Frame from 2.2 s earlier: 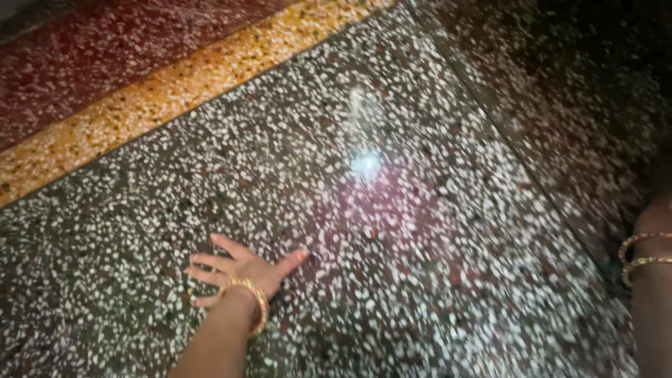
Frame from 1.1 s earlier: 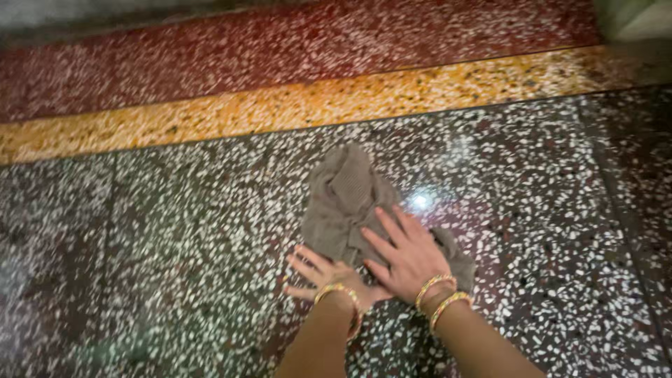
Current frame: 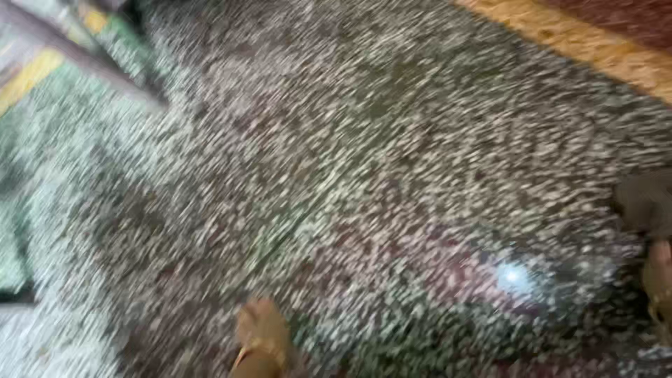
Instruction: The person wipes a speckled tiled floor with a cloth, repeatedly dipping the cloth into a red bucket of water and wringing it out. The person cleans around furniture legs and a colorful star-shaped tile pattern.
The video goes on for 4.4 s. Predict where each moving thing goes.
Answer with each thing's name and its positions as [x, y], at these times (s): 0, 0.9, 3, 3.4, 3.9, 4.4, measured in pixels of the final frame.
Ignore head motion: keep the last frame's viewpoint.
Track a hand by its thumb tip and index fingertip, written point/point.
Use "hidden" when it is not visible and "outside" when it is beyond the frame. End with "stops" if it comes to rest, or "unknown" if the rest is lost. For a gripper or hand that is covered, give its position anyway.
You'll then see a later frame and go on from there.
grey-brown floor cloth: [646, 203] outside hidden outside [104, 314] [288, 207]
left hand: [311, 350]/[271, 296] outside outside outside outside outside
right hand: [609, 228]/[637, 217] outside unknown

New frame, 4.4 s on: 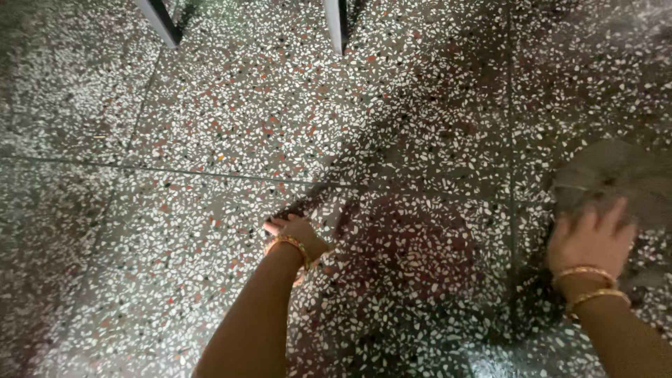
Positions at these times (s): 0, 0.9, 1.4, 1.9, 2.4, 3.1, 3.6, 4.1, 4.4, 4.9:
grey-brown floor cloth: [614, 187] [530, 269] outside [430, 324] outside [660, 124] [369, 142] [372, 238] [361, 319] outside
left hand: [333, 252]/[296, 220] [400, 260]/[386, 242] [448, 282]/[431, 262] [442, 259]/[429, 236] [388, 264]/[376, 217] [387, 288]/[372, 212] [376, 260]/[373, 212] [333, 279]/[330, 267] [299, 279]/[286, 267] [17, 296]/[6, 295]
right hand: [561, 220]/[589, 207] [559, 338]/[568, 307] outside [456, 369]/[440, 336] outside [578, 153]/[609, 141] [387, 196]/[375, 173] [412, 283]/[392, 275] [370, 329]/[360, 312] outside/[71, 363]

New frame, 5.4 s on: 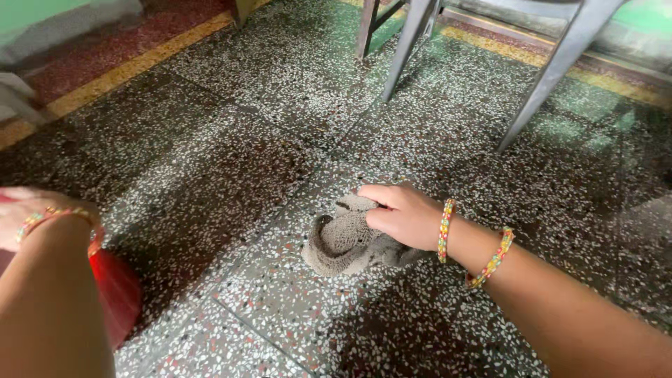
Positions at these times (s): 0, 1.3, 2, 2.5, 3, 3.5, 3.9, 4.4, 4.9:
grey-brown floor cloth: [350, 239] [440, 177] [305, 196] [307, 229] [319, 217] [338, 199] [287, 223] hidden hidden
red plastic bucket: [89, 289] [200, 239] [291, 242] stops
left hand: [94, 209]/[76, 201] [291, 267]/[276, 251] [260, 228]/[262, 209] [301, 231]/[302, 216] [297, 234]/[299, 218] [299, 215]/[311, 204] [288, 197]/[287, 191] [294, 244]/[289, 232] [292, 238]/[288, 225]
right hand: [371, 217]/[364, 209] [488, 148]/[471, 136] [325, 181]/[319, 175] [315, 257]/[305, 241] [313, 232]/[313, 226] [344, 140]/[341, 126] [333, 219]/[329, 218] [327, 269]/[322, 267] [290, 271]/[286, 271]

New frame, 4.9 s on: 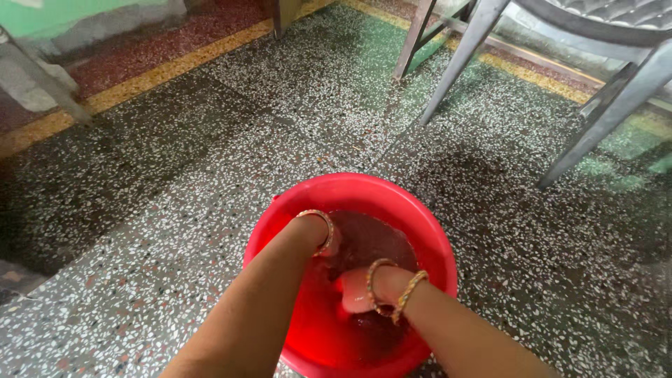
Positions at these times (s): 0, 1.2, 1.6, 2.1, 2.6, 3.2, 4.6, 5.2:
grey-brown floor cloth: hidden hidden hidden hidden [389, 233] [387, 225] [367, 222] [375, 252]
left hand: [337, 266]/[331, 250] [347, 256]/[339, 247] [347, 262]/[341, 258] [342, 252]/[340, 249] [362, 221]/[371, 231] [341, 186]/[377, 186] [328, 181]/[376, 180] [365, 241]/[365, 234]
right hand: [341, 305]/[333, 302] [356, 297]/[345, 257] [366, 309]/[357, 287] [369, 294]/[362, 284] [425, 221]/[409, 198] [456, 179]/[419, 174] [350, 230]/[379, 201] [380, 207]/[370, 209]

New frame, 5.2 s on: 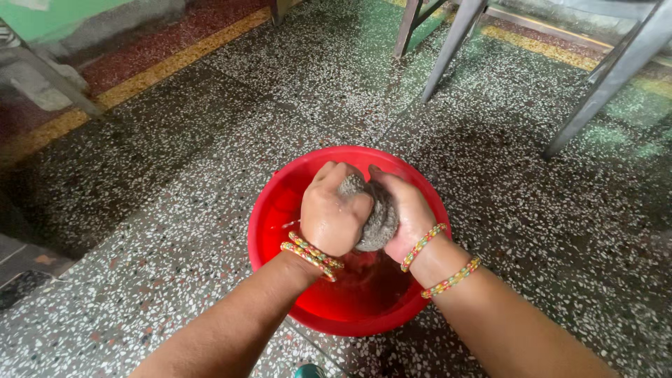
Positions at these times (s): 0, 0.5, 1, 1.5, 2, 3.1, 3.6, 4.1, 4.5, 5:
grey-brown floor cloth: [373, 213] [371, 226] [394, 194] [457, 208] [398, 226] [177, 275] [323, 186] [395, 188] [502, 198] [605, 239]
red plastic bucket: [350, 240] [350, 240] [350, 240] [353, 238] [289, 261] outside outside hidden hidden hidden
left hand: [362, 201]/[361, 194] [362, 213]/[363, 194] [346, 172]/[330, 169] [279, 205]/[269, 173] [212, 223]/[199, 200] [144, 203]/[149, 207] [283, 160]/[291, 167] [364, 143]/[345, 155] [406, 115]/[375, 138] [413, 152]/[392, 144]
right hand: [377, 172]/[368, 175] [371, 190]/[360, 194] [424, 141]/[416, 146] [429, 170]/[448, 167] [361, 207]/[368, 207] [163, 244]/[163, 243] [354, 175]/[349, 156] [466, 202]/[464, 198] outside outside

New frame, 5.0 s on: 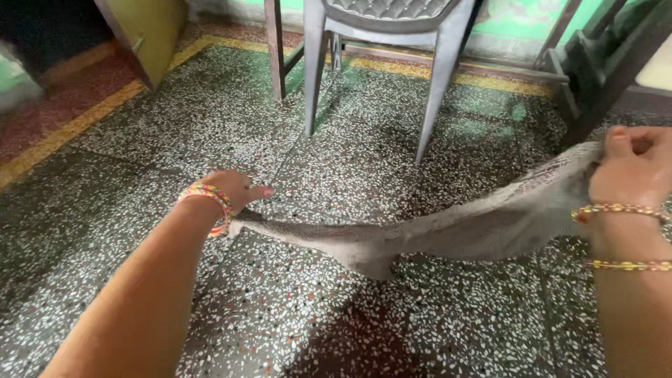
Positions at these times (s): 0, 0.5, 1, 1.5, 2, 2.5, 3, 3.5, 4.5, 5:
grey-brown floor cloth: [430, 231] [424, 244] [413, 244] [402, 249] [484, 223] [470, 234] [445, 253] [432, 244] [450, 270] [452, 269]
left hand: [267, 198]/[252, 193] [408, 229]/[396, 235] [410, 192]/[409, 195] [424, 188]/[430, 183] [413, 270]/[413, 247] [369, 202]/[376, 186] [345, 162]/[355, 139] [363, 201]/[347, 195] [342, 265]/[328, 264] [340, 296]/[282, 287]
right hand: [620, 133]/[622, 139] [456, 164]/[462, 165] [443, 179]/[444, 175] [442, 220]/[444, 210] [521, 158]/[529, 157] [609, 170]/[592, 154] [532, 213]/[518, 212] [575, 156]/[564, 156] [468, 267]/[489, 258] [465, 253]/[490, 247]

